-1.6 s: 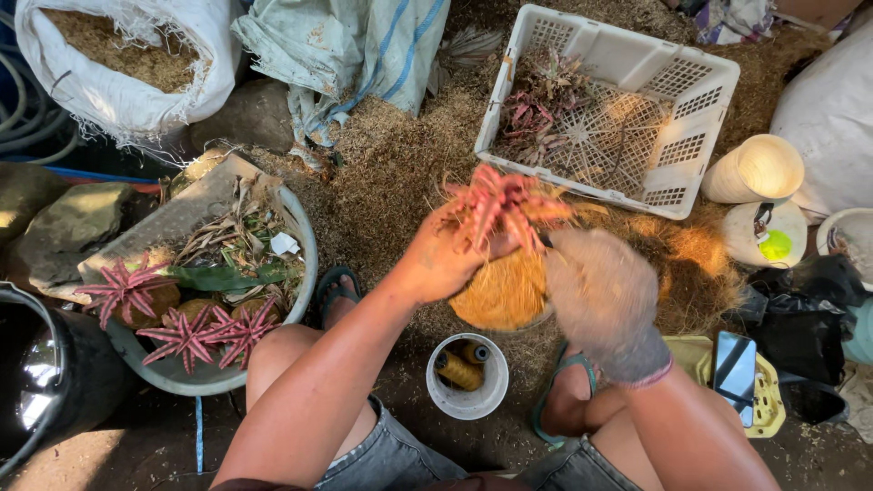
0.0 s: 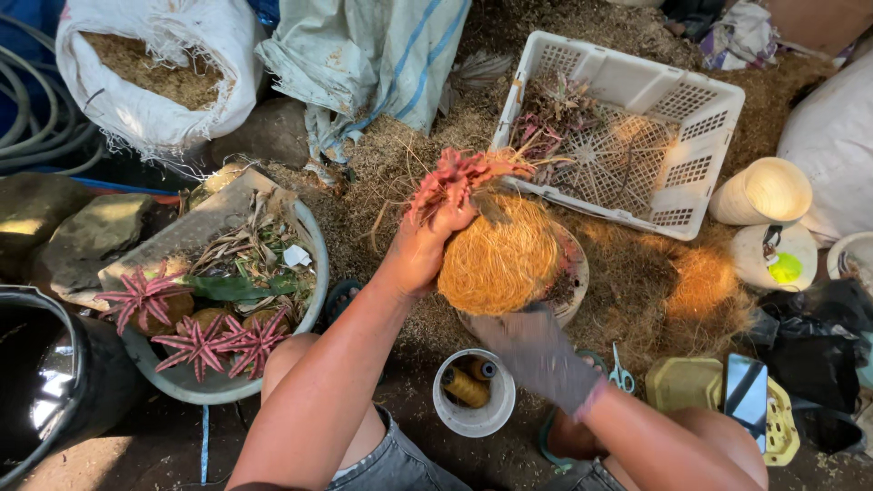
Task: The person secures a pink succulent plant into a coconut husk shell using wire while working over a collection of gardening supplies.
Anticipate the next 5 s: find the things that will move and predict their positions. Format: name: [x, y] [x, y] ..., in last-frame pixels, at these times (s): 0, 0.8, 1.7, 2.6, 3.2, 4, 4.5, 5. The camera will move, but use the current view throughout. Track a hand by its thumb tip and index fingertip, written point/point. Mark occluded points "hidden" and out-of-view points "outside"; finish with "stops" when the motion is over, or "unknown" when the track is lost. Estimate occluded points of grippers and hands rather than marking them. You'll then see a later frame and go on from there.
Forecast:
coconut fiber ball with pink succulent: [494, 243] [526, 288] [502, 243] [496, 220] [528, 252] [560, 260] [546, 270] [500, 216]
left hand: [465, 213]/[470, 170] [516, 238]/[525, 222] [489, 213]/[495, 189] [450, 201]/[475, 187] [478, 236]/[500, 215] [519, 244]/[527, 238] [510, 257]/[524, 228] [452, 196]/[484, 184]
right hand: [504, 314]/[482, 296] [580, 245]/[576, 238] [495, 315]/[495, 310] [491, 313]/[490, 311] [509, 291]/[509, 279] [643, 223]/[630, 218] [623, 215]/[617, 211] [523, 319]/[524, 308]

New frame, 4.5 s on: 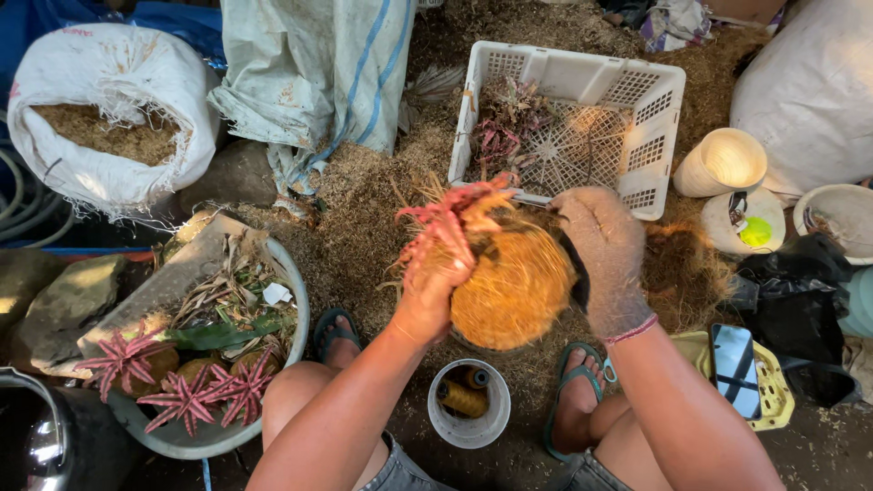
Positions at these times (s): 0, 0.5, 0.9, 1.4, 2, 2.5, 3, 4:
coconut fiber ball with pink succulent: [502, 273] [452, 227] [497, 280] [467, 242] [457, 249] [477, 290] [448, 256] [443, 226]
left hand: [464, 265]/[476, 235] [402, 215]/[434, 198] [444, 261]/[471, 243] [429, 216]/[441, 194] [423, 202]/[454, 207] [471, 247]/[486, 235] [437, 211]/[456, 197] [381, 191]/[439, 184]
right hand: [567, 210]/[562, 206] [480, 324]/[479, 313] [566, 216]/[538, 214] [513, 327]/[517, 322] [487, 316]/[500, 318] [522, 244]/[522, 237] [488, 347]/[477, 334] [462, 334]/[469, 333]

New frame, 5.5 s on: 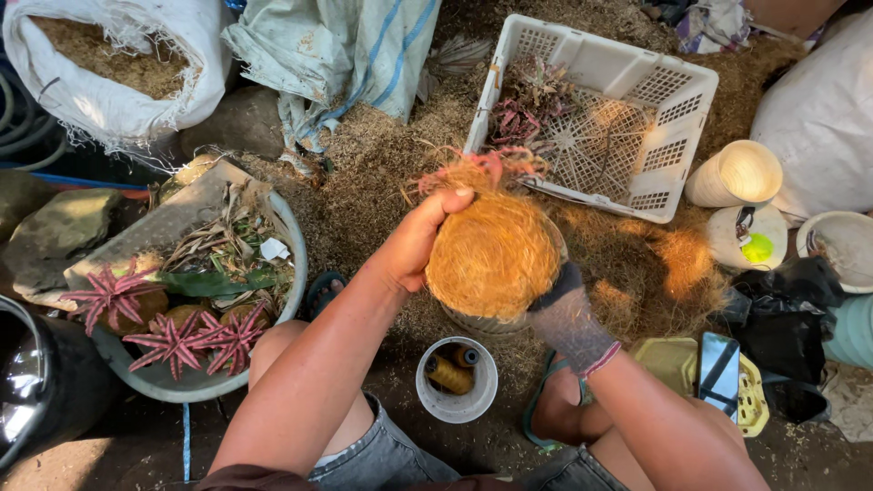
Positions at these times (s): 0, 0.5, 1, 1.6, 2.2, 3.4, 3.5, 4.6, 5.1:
coconut fiber ball with pink succulent: [491, 248] [486, 236] [519, 263] [504, 259] [479, 232] [487, 244] [490, 252] [488, 260] [489, 243]
left hand: [463, 192]/[495, 203] [469, 191]/[479, 198] [494, 213]/[508, 229] [478, 208]/[501, 202] [469, 189]/[475, 168] [478, 191]/[476, 175] [485, 200]/[483, 181] [486, 210]/[497, 203] [446, 194]/[478, 190]
right hand: [511, 281]/[507, 255] [498, 342]/[481, 300] [571, 223]/[562, 221] [558, 216]/[556, 216] [516, 300]/[512, 288] [542, 283]/[538, 273] [551, 266]/[545, 258] [548, 262]/[545, 252] [503, 299]/[510, 250]

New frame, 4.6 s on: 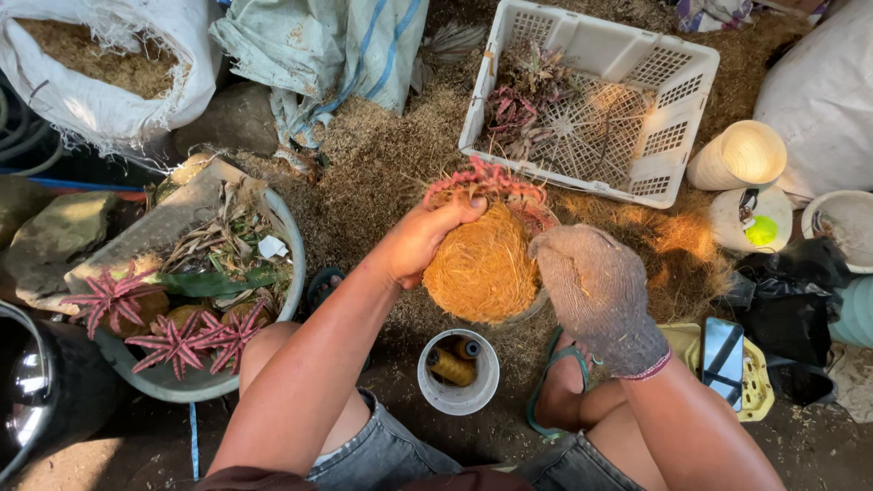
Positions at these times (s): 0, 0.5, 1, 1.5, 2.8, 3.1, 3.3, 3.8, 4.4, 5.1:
coconut fiber ball with pink succulent: [482, 254] [482, 237] [499, 253] [504, 259] [516, 269] [473, 210] [485, 210] [515, 280] [532, 263] [531, 242]
left hand: [477, 204]/[489, 195] [435, 188]/[469, 183] [466, 215]/[480, 179] [487, 216]/[493, 216] [475, 224]/[503, 212] [411, 178]/[464, 168] [426, 180]/[460, 164] [464, 247]/[492, 212] [532, 267]/[537, 237] [526, 238]/[512, 185]
right hand: [541, 255]/[537, 245] [499, 293]/[505, 243] [576, 250]/[571, 241] [560, 218]/[561, 210] [567, 210]/[564, 196] [482, 303]/[477, 297] [494, 326]/[492, 320] [567, 206]/[549, 199] [600, 219]/[546, 205] [581, 217]/[542, 198]

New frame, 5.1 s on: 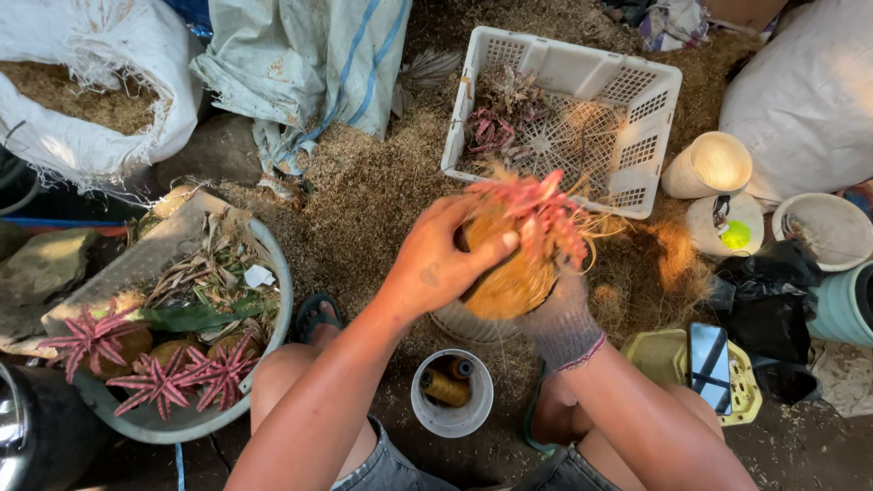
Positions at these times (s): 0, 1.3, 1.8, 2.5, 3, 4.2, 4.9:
left hand: [507, 249]/[491, 200] [504, 272]/[487, 218] [523, 302]/[483, 205] [510, 293]/[492, 211] [522, 328]/[491, 214] [524, 316]/[484, 201] [501, 273]/[483, 221]
right hand: [558, 227]/[521, 210] [517, 280]/[513, 253] [526, 267]/[538, 255] [540, 275]/[529, 252] [555, 252]/[534, 235] [526, 265]/[542, 221] [518, 275]/[519, 232]

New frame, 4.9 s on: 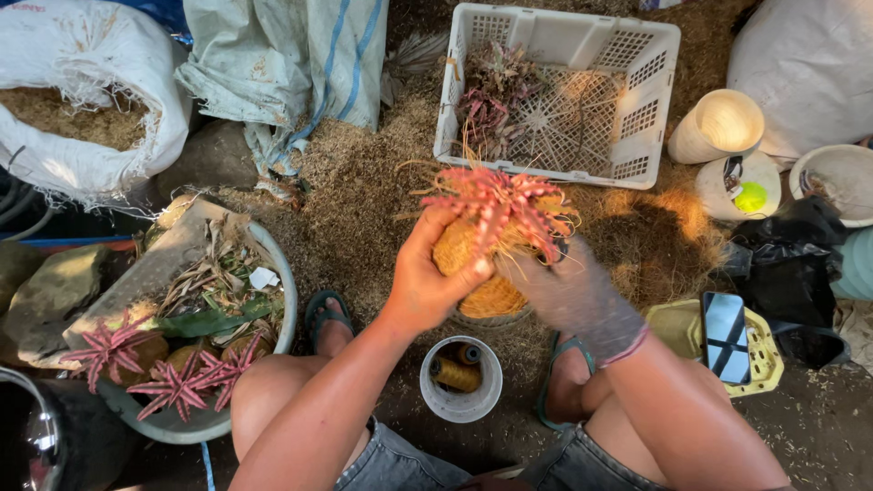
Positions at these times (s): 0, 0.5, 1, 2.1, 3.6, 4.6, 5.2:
coconut fiber ball with pink succulent: [488, 250] [488, 255] [461, 243] [487, 231] [504, 233] [501, 255] [504, 262]
left hand: [489, 267]/[468, 214] [481, 252]/[478, 212] [424, 233]/[436, 175] [494, 247]/[460, 192] [504, 287]/[447, 193] [504, 266]/[475, 201] [513, 296]/[492, 209]
right hand: [511, 266]/[509, 221] [501, 249]/[499, 196] [569, 247]/[564, 212] [510, 235]/[507, 210] [561, 218]/[545, 197] [513, 265]/[521, 225] [528, 261]/[530, 223]

